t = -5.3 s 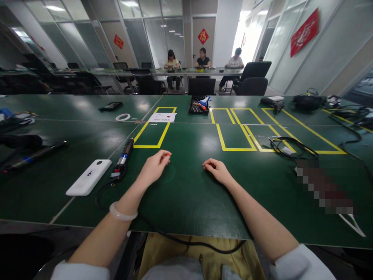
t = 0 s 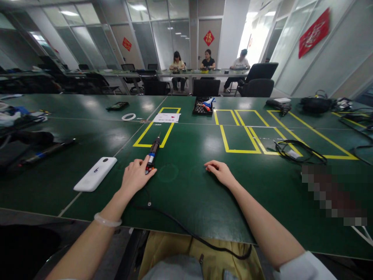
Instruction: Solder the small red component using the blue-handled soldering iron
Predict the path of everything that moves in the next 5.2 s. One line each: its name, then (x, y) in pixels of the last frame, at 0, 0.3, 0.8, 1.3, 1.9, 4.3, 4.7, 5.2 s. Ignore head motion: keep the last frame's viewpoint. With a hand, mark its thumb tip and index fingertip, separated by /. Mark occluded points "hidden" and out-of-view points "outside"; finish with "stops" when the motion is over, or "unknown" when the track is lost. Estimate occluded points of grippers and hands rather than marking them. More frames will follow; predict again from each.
black and blue corded soldering iron: (153, 155) (128, 156) (127, 156) (127, 156) (127, 156) (131, 157) (177, 152) (202, 152)
left hand: (154, 169)/(149, 157) (131, 169)/(124, 159) (142, 160)/(138, 161) (205, 161)/(208, 159) (205, 166)/(204, 167) (138, 171)/(130, 165) (181, 167)/(176, 158) (204, 169)/(201, 157)

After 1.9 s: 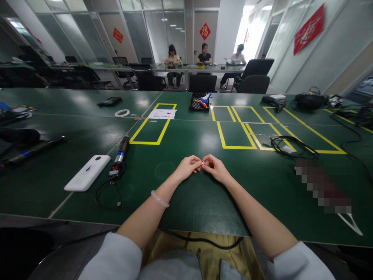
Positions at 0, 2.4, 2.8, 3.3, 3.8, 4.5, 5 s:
black and blue corded soldering iron: (121, 156) (125, 154) (174, 148) (199, 148) (199, 148) (172, 150) (123, 154)
left hand: (203, 162)/(201, 164) (133, 169)/(125, 163) (178, 164)/(172, 155) (202, 166)/(198, 153) (204, 163)/(197, 150) (174, 164)/(168, 151) (128, 167)/(119, 158)

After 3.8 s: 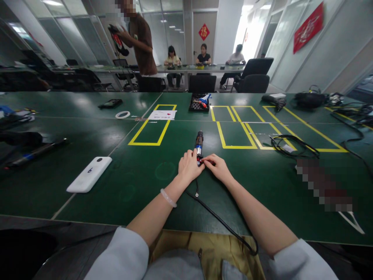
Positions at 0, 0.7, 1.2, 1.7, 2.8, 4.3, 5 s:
black and blue corded soldering iron: (199, 149) (172, 151) (124, 155) (122, 156) (122, 156) (122, 156) hidden
left hand: (204, 163)/(197, 150) (174, 165)/(168, 152) (129, 168)/(120, 159) (140, 158)/(137, 158) (204, 164)/(202, 163) (186, 160)/(189, 157) unknown

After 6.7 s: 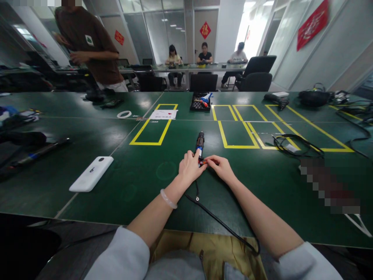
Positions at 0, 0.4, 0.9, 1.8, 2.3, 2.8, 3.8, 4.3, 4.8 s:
black and blue corded soldering iron: (199, 149) (191, 150) (142, 152) (125, 154) stops
left hand: (206, 165)/(200, 151) (193, 166)/(189, 151) (145, 167)/(138, 155) (178, 156)/(178, 157) (204, 163)/(206, 155) (204, 163)/(202, 163) (197, 157)/(200, 157) (142, 160)/(137, 151) (132, 170)/(126, 159)
right hand: (208, 161)/(205, 161) (209, 161)/(206, 159) (208, 163)/(205, 162) (207, 163)/(204, 163) (202, 168)/(201, 166) stops

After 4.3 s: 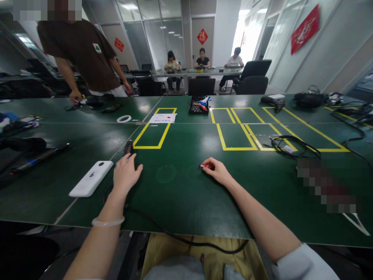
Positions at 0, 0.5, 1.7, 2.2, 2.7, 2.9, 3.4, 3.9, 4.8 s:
black and blue corded soldering iron: (126, 153) (124, 160) (195, 153) (195, 153) (193, 152) (187, 154) (143, 157) (123, 161) (121, 163)
left hand: (142, 164)/(137, 155) (131, 174)/(125, 163) (200, 172)/(198, 155) (201, 170)/(198, 155) (199, 168)/(194, 154) (190, 169)/(186, 155) (146, 172)/(140, 160) (128, 174)/(121, 171) (200, 165)/(203, 159)

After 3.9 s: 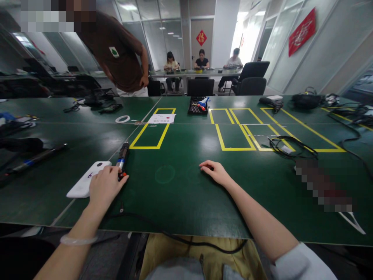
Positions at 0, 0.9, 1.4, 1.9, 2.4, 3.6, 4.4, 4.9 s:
black and blue corded soldering iron: (122, 161) (120, 163) (120, 163) (120, 163) (120, 163) (123, 162) (190, 153) (194, 155)
left hand: (126, 175)/(119, 172) (199, 165)/(202, 160) (198, 164)/(201, 162) (201, 169)/(200, 166) (198, 166)/(200, 166) (131, 178)/(123, 171) (195, 172)/(190, 161) (199, 174)/(194, 160)

